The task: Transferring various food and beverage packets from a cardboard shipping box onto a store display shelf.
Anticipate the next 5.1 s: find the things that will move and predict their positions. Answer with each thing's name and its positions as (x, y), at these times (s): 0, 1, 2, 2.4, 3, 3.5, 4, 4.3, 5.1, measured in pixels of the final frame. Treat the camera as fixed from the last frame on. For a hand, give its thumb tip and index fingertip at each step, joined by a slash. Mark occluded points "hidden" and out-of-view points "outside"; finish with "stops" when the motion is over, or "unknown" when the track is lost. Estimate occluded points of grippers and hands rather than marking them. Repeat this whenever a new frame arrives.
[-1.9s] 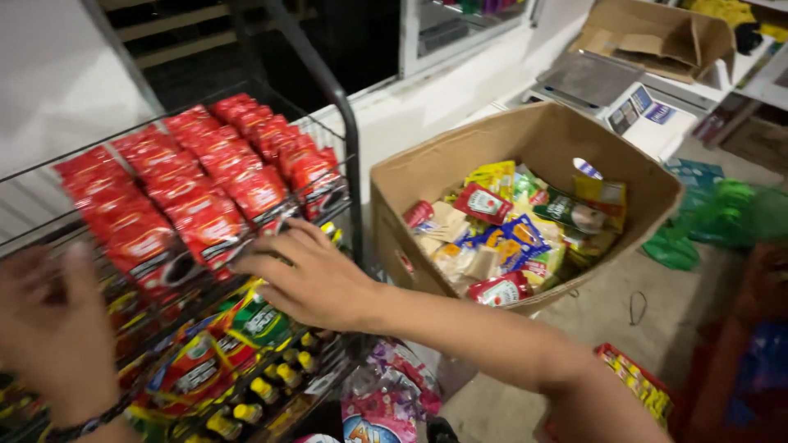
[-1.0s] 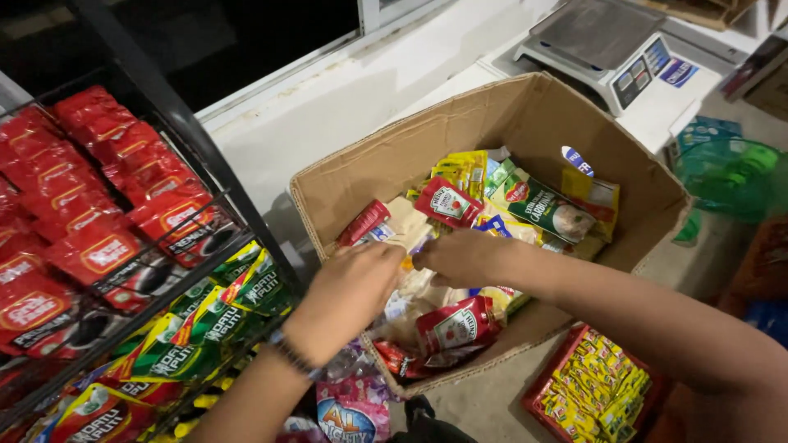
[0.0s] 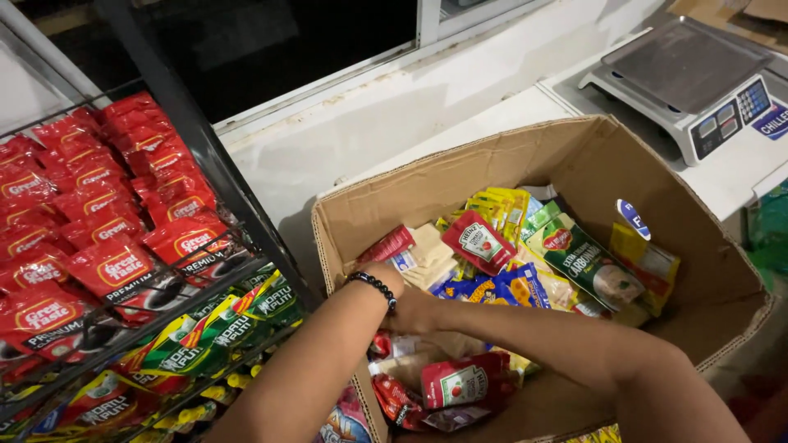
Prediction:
red Great Taste coffee sachets: hidden (449, 180) (459, 186) (467, 214) (485, 242) (491, 244) (493, 245) (493, 243) (452, 195)
left hand: (394, 275)/(395, 273) (442, 176)/(433, 187) (454, 202)/(422, 184) (452, 200)/(437, 189) (470, 217)/(449, 220) (472, 216)/(453, 228) (471, 215)/(445, 234) (471, 228)/(444, 235) (454, 201)/(426, 183)
right hand: (376, 323)/(368, 309) (488, 174)/(481, 171) (484, 186)/(475, 184) (489, 192)/(485, 169) (496, 211)/(497, 220) (500, 214)/(511, 225) (503, 208)/(518, 224) (507, 205)/(504, 208) (476, 206)/(474, 201)

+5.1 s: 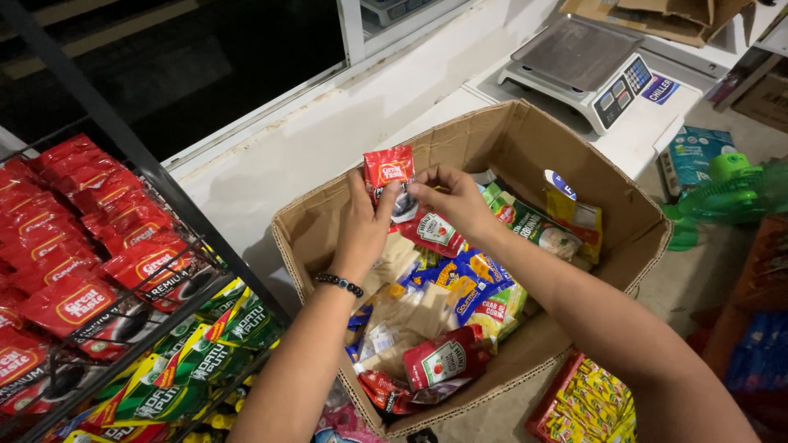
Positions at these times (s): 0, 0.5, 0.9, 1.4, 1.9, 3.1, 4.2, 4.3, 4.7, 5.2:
red Great Taste coffee sachets: (393, 181) (399, 182) (382, 170) (374, 177) (372, 174) (401, 175) (419, 182) (418, 182) (419, 181) (413, 187)
left hand: (395, 184)/(369, 175) (401, 187)/(378, 180) (401, 181)/(363, 167) (358, 164)/(379, 165) (374, 170)/(379, 163) (404, 182)/(382, 171) (423, 196)/(400, 170) (421, 193)/(399, 170) (425, 197)/(399, 174) (401, 187)/(393, 188)
right hand: (415, 187)/(413, 184) (418, 178)/(413, 187) (414, 179)/(420, 176) (412, 184)/(403, 169) (405, 188)/(406, 182) (418, 173)/(417, 177) (440, 161)/(445, 179) (438, 159)/(443, 176) (441, 153)/(441, 160) (435, 154)/(433, 171)

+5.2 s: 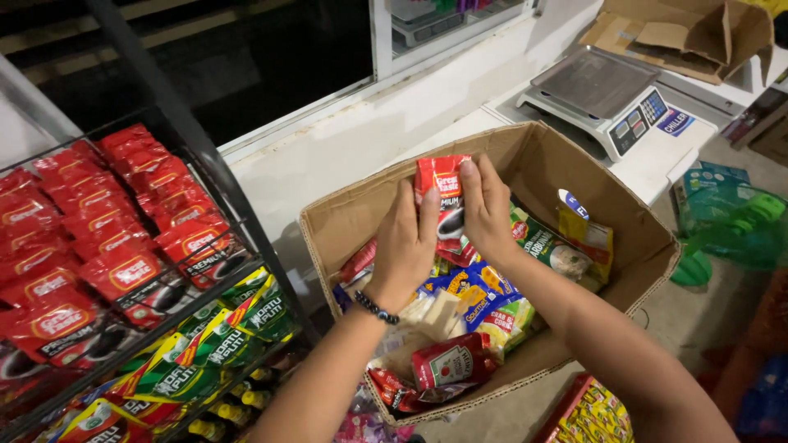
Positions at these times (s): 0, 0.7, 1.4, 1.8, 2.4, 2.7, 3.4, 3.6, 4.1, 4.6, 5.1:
red Great Taste coffee sachets: (443, 194) (277, 267) outside outside outside outside outside outside outside hidden hidden
left hand: (434, 192)/(424, 194) (220, 273)/(227, 244) outside outside outside outside outside outside (166, 369)/(158, 347) (371, 315)/(370, 306) (381, 311)/(385, 307)
right hand: (467, 164)/(463, 181) (291, 276)/(287, 238) outside outside outside outside outside outside (351, 302)/(348, 288) (433, 323)/(425, 315) (426, 356)/(414, 352)

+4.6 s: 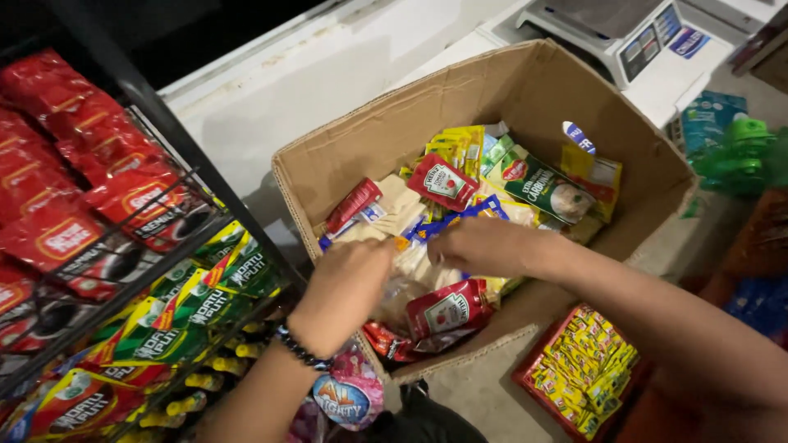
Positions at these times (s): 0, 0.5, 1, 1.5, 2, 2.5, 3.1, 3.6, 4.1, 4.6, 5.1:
red Great Taste coffee sachets: (388, 343) (388, 343) (400, 340) (390, 203) (385, 154) (428, 143) (427, 174) (454, 185) (409, 141) (435, 130) (390, 149)
left hand: (385, 263)/(383, 254) (390, 259)/(394, 256) (398, 253)/(394, 258) (375, 187)/(361, 169) (408, 161)/(376, 148) (440, 143)/(405, 122) (410, 157)/(384, 158) (434, 164)/(416, 195) (399, 149)/(395, 163) (454, 173)/(428, 180) (395, 212)/(370, 206)
right hand: (446, 269)/(438, 261) (438, 301)/(424, 297) (399, 331)/(391, 321) (414, 197)/(414, 195) (424, 161)/(421, 155) (450, 136)/(454, 130) (438, 127)/(438, 135) (446, 135)/(464, 154) (447, 135)/(445, 155) (462, 113)/(456, 113) (425, 119)/(429, 152)

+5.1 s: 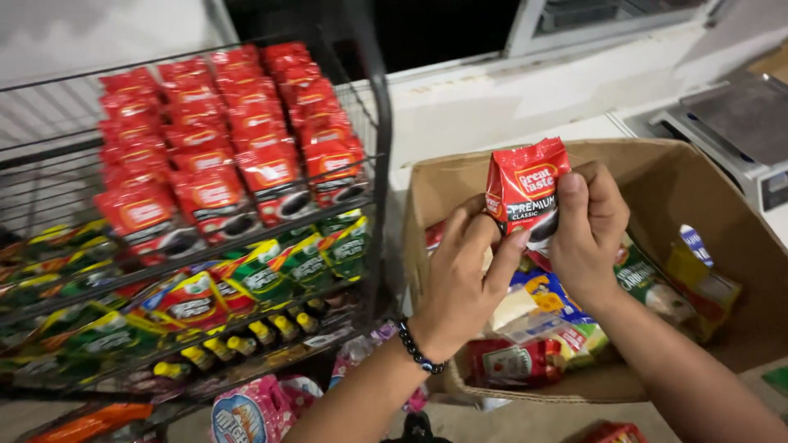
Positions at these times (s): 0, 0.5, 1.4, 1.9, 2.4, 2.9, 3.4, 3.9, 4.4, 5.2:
red Great Taste coffee sachets: (529, 191) (371, 208) (29, 129) outside (41, 90) (80, 102) (78, 106) (92, 110) (71, 107) (64, 142)
left hand: (527, 241)/(505, 229) (365, 244)/(322, 192) outside outside outside (53, 110)/(46, 95) (40, 110)/(34, 97) (69, 125)/(61, 111) (84, 137)/(84, 127) (144, 249)/(120, 217)
right hand: (571, 176)/(561, 204) (405, 195)/(406, 193) (32, 103)/(46, 91) outside (41, 64)/(10, 39) (77, 82)/(59, 66) (82, 86)/(66, 71) (90, 88)/(77, 73) (85, 84)/(66, 69) (483, 226)/(484, 209)

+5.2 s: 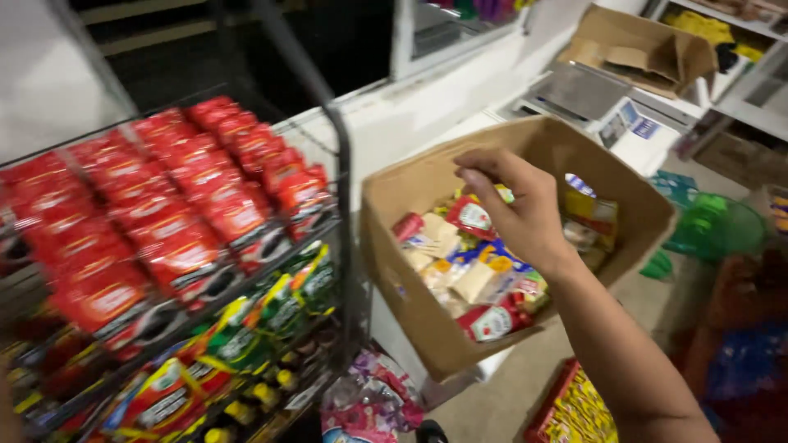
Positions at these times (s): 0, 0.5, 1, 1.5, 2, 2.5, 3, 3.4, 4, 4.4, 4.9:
red Great Taste coffee sachets: hidden hidden hidden hidden (522, 223) (539, 184) (540, 173) (549, 178) (553, 177) (547, 167) (532, 153)
left hand: (133, 328)/(95, 302) (503, 261)/(499, 233) (517, 293)/(518, 289) (530, 307)/(525, 313) (523, 235)/(502, 221) (535, 168)/(520, 168) (540, 170)/(518, 165) (542, 170)/(524, 173) (549, 175)/(530, 180) (554, 176)/(519, 157) (538, 166)/(520, 163)
right hand: (464, 180)/(461, 167) (587, 198)/(585, 186) (569, 273)/(552, 273) (538, 309)/(522, 304) (529, 215)/(522, 214) (548, 153)/(544, 156) (550, 148)/(553, 153) (551, 150)/(554, 149) (558, 145)/(558, 150) (558, 138)/(556, 147) (554, 145)/(547, 145)

